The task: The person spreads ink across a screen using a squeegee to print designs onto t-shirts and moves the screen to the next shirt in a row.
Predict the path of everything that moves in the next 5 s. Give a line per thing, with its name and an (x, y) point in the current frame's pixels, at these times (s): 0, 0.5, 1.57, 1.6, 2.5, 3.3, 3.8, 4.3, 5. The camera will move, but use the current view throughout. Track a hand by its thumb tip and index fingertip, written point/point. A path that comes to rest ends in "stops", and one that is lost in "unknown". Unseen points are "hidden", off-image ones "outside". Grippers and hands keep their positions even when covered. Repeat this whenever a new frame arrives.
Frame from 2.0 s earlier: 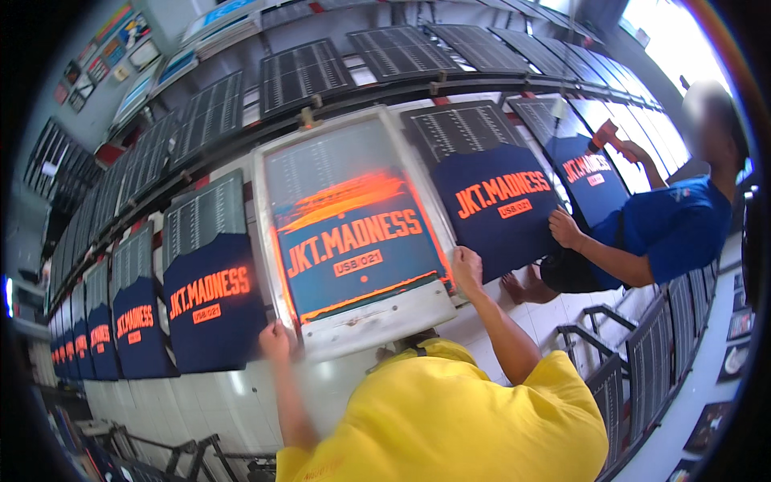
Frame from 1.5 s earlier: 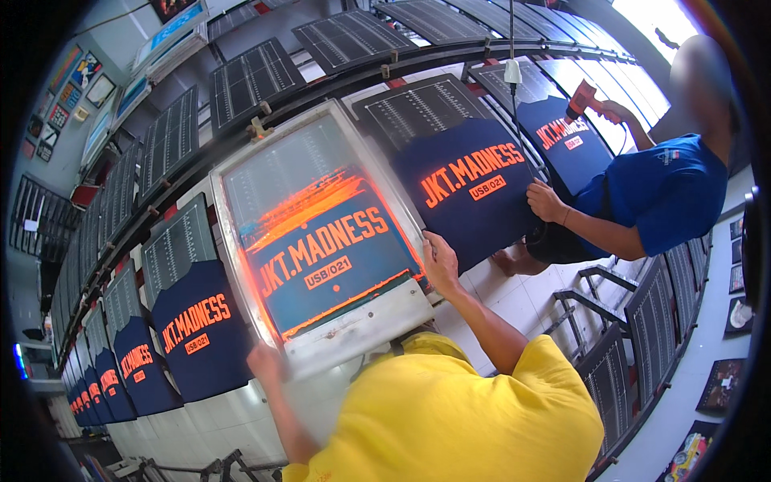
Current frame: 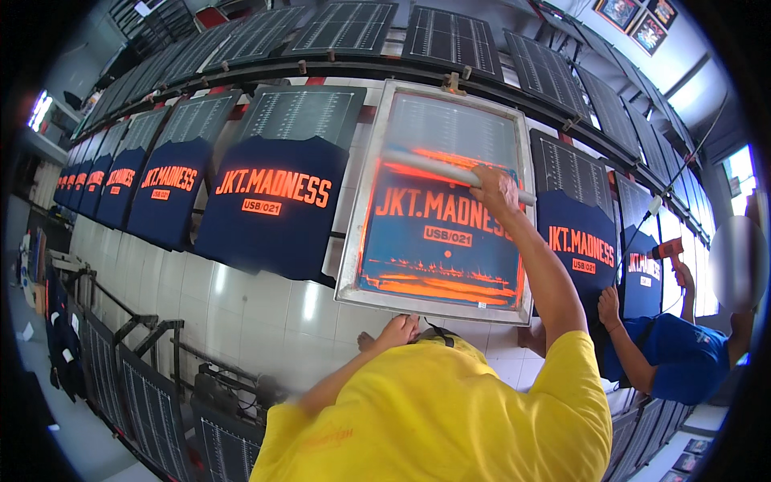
aluminium squeegee: (458, 176) (455, 172) (466, 172) (466, 173) (443, 297) (440, 299) (440, 299) (440, 299) (451, 267)
left hand: (415, 314)/(413, 331) (417, 316)/(414, 333) (413, 316)/(411, 332) (413, 316)/(410, 333) (410, 313)/(407, 328) (338, 264)/(339, 258) (334, 259)/(330, 257) (337, 261)/(327, 248) (374, 263)/(383, 251)
right hand: (474, 188)/(477, 179) (468, 183)/(470, 177) (480, 184)/(484, 175) (480, 183)/(484, 174) (453, 323)/(462, 301) (526, 284)/(530, 276) (524, 284)/(525, 276) (522, 288)/(529, 278) (514, 290)/(517, 281)

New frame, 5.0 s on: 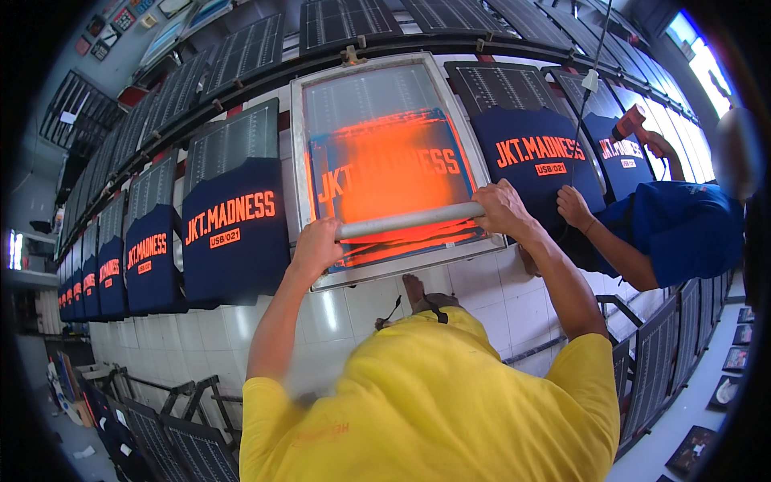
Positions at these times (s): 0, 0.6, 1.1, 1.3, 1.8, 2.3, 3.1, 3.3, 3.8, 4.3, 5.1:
aluminium squeegee: (410, 222) (414, 235) (412, 231) (404, 191) (389, 168) (405, 258) (377, 152) (391, 191) (406, 246) (384, 162) (379, 126)
left hand: (332, 246)/(337, 232) (340, 257)/(345, 238) (338, 250)/(345, 233) (332, 211)/(340, 197) (318, 195)/(324, 182) (328, 275)/(335, 261) (304, 170)/(313, 160) (311, 209)/(320, 195) (330, 260)/(338, 246) (314, 176)/(322, 165) (301, 150)/(308, 138)
right hand: (481, 219)/(480, 209) (485, 232)/(482, 220) (485, 218)/(479, 207) (472, 176)/(468, 167) (457, 147)/(451, 140) (479, 241)/(472, 231) (444, 142)/(445, 139) (462, 178)/(457, 169) (478, 234)/(473, 220) (449, 147)/(447, 140) (455, 114)/(453, 111)

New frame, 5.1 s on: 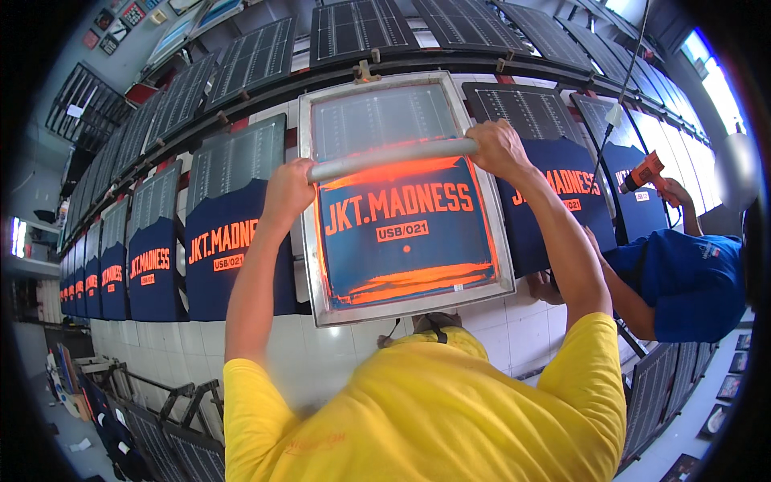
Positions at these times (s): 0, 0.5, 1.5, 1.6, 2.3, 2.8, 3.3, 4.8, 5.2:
metal-framed printing screen: (396, 193) (396, 193) (396, 195) (397, 193) (394, 194) (394, 194) (368, 191) (238, 225) (234, 227)
aluminium squeegee: (393, 158) (411, 278) (237, 315) stops
left hand: (309, 181)/(317, 168) (333, 303)/(341, 289) (317, 286)/(314, 277) (316, 283)/(314, 276) (310, 279)/(314, 284) (307, 279)/(314, 282) (284, 286)/(292, 285) (196, 291)/(201, 290) (192, 293)/(198, 293)
right hand: (474, 149)/(472, 145) (488, 277)/(482, 267) (513, 239)/(513, 231) (512, 234)/(509, 229) (507, 231)/(507, 232) (506, 227)/(504, 240) (504, 235)/(502, 251) (341, 259)/(346, 268) (333, 261)/(338, 271)

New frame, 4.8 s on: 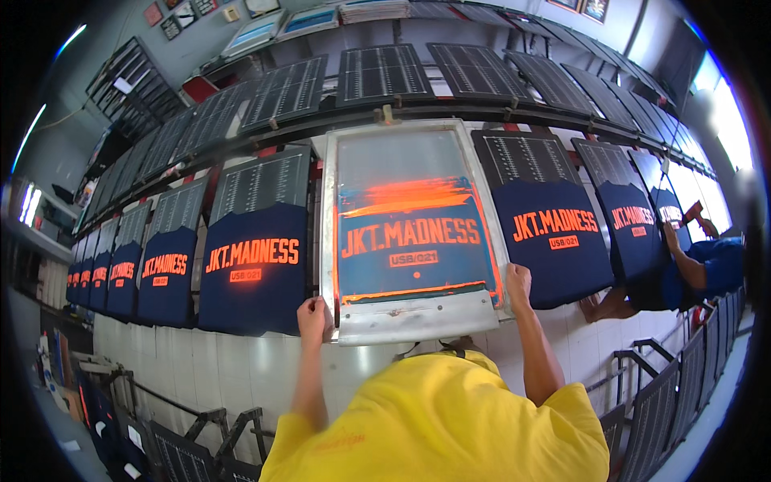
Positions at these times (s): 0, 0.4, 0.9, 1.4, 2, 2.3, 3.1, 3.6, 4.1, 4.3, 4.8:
aluminium squeegee: (417, 318) (417, 318) (417, 318) (417, 318) (417, 318) (417, 318) (414, 305) (412, 229) (408, 198) (407, 203) (402, 205)
left hand: (318, 298)/(319, 299) (313, 301)/(314, 302) (316, 300)/(315, 303) (315, 298)/(313, 302) (311, 302)/(308, 312) (316, 298)/(313, 299) (401, 334)/(411, 351) (407, 339)/(411, 356) (405, 347)/(408, 362) stops
right hand: (510, 265)/(508, 275) (506, 266)/(504, 277) (503, 266)/(499, 274) (502, 265)/(498, 274) (499, 267)/(496, 265) (507, 264)/(506, 256) (441, 314)/(432, 297) (435, 236)/(431, 223) (426, 200)/(426, 192) (423, 209)/(422, 199) (419, 208)/(416, 199)

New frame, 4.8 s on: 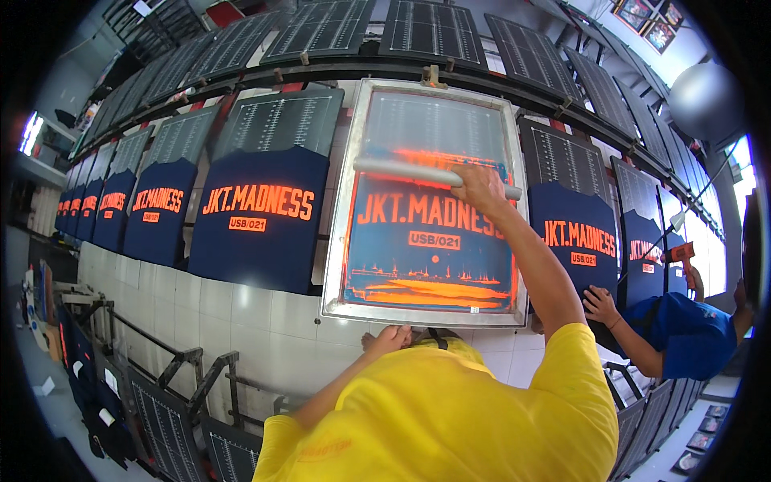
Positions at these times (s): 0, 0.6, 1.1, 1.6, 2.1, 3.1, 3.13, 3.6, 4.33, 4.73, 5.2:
aluminium squeegee: (437, 178) (429, 237) (455, 201) (451, 199) (432, 301) (432, 303) (432, 303) (432, 303) (433, 302) (438, 281) (437, 302)
left hand: (407, 325)/(405, 341) (408, 322)/(404, 339) (408, 321)/(404, 338) (406, 323)/(403, 339) (407, 321)/(402, 338) (316, 276)/(321, 271) (317, 275)/(319, 269) (318, 276)/(318, 272) (355, 327)/(360, 301) (360, 282)/(371, 266) (361, 302)/(374, 288)
right hand: (456, 187)/(455, 176) (446, 244)/(450, 234) (477, 213)/(472, 200) (469, 211)/(469, 199) (453, 321)/(456, 301) (521, 282)/(523, 272) (522, 281)/(522, 272) (522, 277)/(522, 274) (502, 330)/(501, 306) (506, 299)/(505, 285) (502, 317)/(505, 307)

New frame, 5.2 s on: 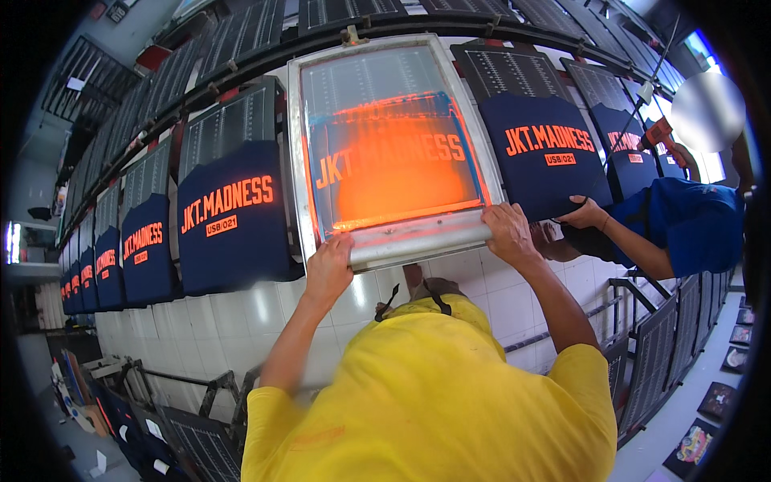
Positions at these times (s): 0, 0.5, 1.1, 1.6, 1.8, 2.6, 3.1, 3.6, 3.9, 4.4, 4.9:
aluminium squeegee: (417, 239) (418, 240) (400, 145) (396, 179) (402, 228) (379, 136) (403, 217) (400, 197) (388, 142) (378, 112) (396, 157)
left hand: (342, 261)/(349, 242) (339, 260)/(348, 241) (329, 171)/(334, 160) (315, 204)/(323, 188) (321, 251)/(331, 234) (305, 153)/(314, 143) (322, 237)/(330, 221) (325, 213)/(333, 200) (317, 163)/(324, 152) (302, 137)/(310, 127) (305, 181)/(313, 166)
right hand: (490, 235)/(488, 222) (493, 234)/(487, 217) (465, 131)/(463, 126) (474, 164)/(465, 154) (481, 215)/(475, 205) (450, 129)/(449, 126) (483, 206)/(475, 195) (477, 191)/(470, 179) (459, 137)/(457, 131) (456, 103)/(452, 99) (481, 151)/(475, 140)

